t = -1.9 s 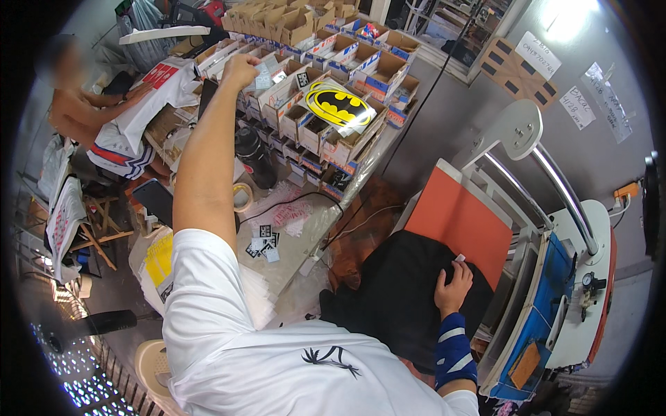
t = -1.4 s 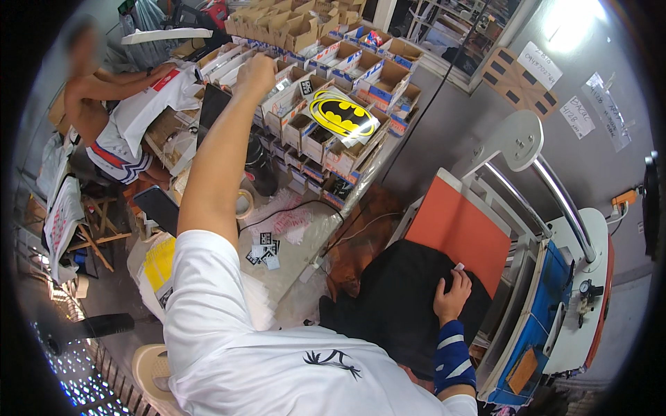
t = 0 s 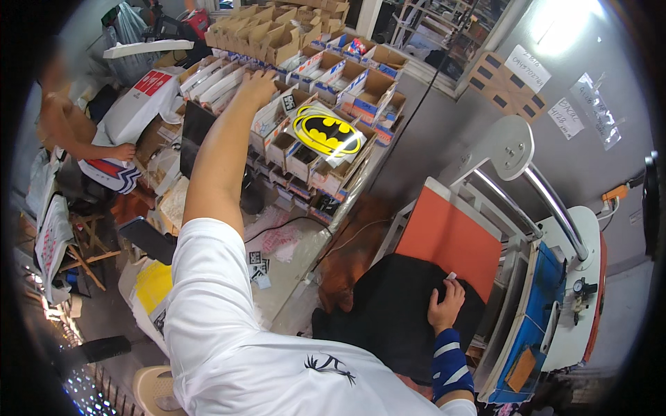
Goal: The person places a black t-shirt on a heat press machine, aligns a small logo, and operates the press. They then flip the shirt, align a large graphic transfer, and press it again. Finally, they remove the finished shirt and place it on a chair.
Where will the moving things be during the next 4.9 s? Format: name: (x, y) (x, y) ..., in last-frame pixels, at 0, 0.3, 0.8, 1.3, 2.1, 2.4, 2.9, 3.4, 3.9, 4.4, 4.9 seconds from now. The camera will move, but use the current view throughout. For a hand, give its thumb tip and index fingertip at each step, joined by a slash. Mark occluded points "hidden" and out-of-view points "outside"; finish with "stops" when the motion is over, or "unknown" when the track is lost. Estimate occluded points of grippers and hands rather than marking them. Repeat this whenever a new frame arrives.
small white and gray logo label: hidden (271, 91) (273, 68) (407, 341) (439, 290) (439, 287) (439, 287) (439, 287) (439, 287) (444, 288) (444, 288)
heat press head with blue platen and control box: (554, 306) (554, 306) (554, 306) (554, 306) (554, 306) (554, 306) (554, 306) (554, 306) (554, 306) (554, 306) (546, 327)
left hand: (265, 96)/(274, 90) (267, 88)/(267, 85) (257, 68)/(260, 63) (398, 336)/(398, 333) (421, 301)/(433, 289) (421, 299)/(432, 286) (420, 300)/(432, 286) (421, 299)/(432, 285) (420, 300)/(432, 285) (372, 262)/(374, 255) (298, 342)/(297, 339)
right hand: (435, 292)/(446, 282) (435, 293)/(446, 284) (435, 286)/(446, 274) (418, 339)/(417, 338) (433, 311)/(444, 297) (433, 309)/(444, 295) (433, 310)/(444, 295) (433, 309)/(444, 294) (433, 309)/(445, 295) (546, 353)/(548, 353) (548, 366)/(540, 371)

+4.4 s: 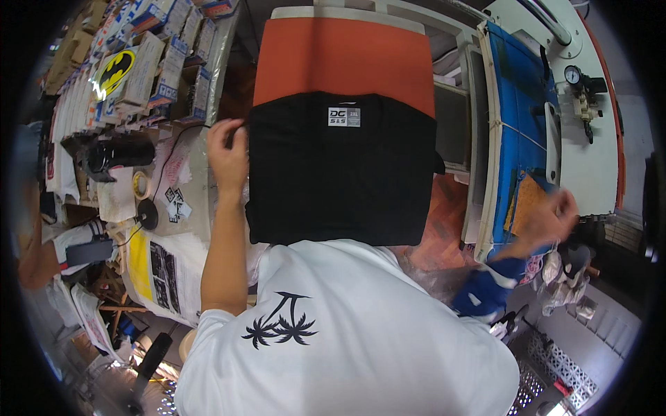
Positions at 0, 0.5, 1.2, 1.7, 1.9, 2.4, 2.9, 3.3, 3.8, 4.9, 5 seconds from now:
heat press head with blue platen and control box: (549, 130) (551, 151) (448, 163) (418, 159) (425, 174) (437, 130) (434, 121) (423, 123) (423, 120) (443, 132) (446, 139)
left hand: (241, 131)/(239, 123) (277, 241)/(278, 238) (285, 262)/(285, 261) (300, 288)/(299, 289) (294, 293)/(294, 292) (316, 296)/(312, 289) outside outside (362, 395)/(370, 356) (392, 311)/(387, 289) (384, 317)/(379, 294)
right hand: (559, 191)/(563, 191) (568, 208)/(560, 214) (446, 212)/(547, 217) (439, 213)/(551, 223) (452, 236)/(547, 231) (385, 241)/(411, 214) (381, 250)/(406, 226) (378, 255)/(402, 234) (371, 257)/(395, 229) (393, 237)/(418, 206) (393, 244)/(418, 213)

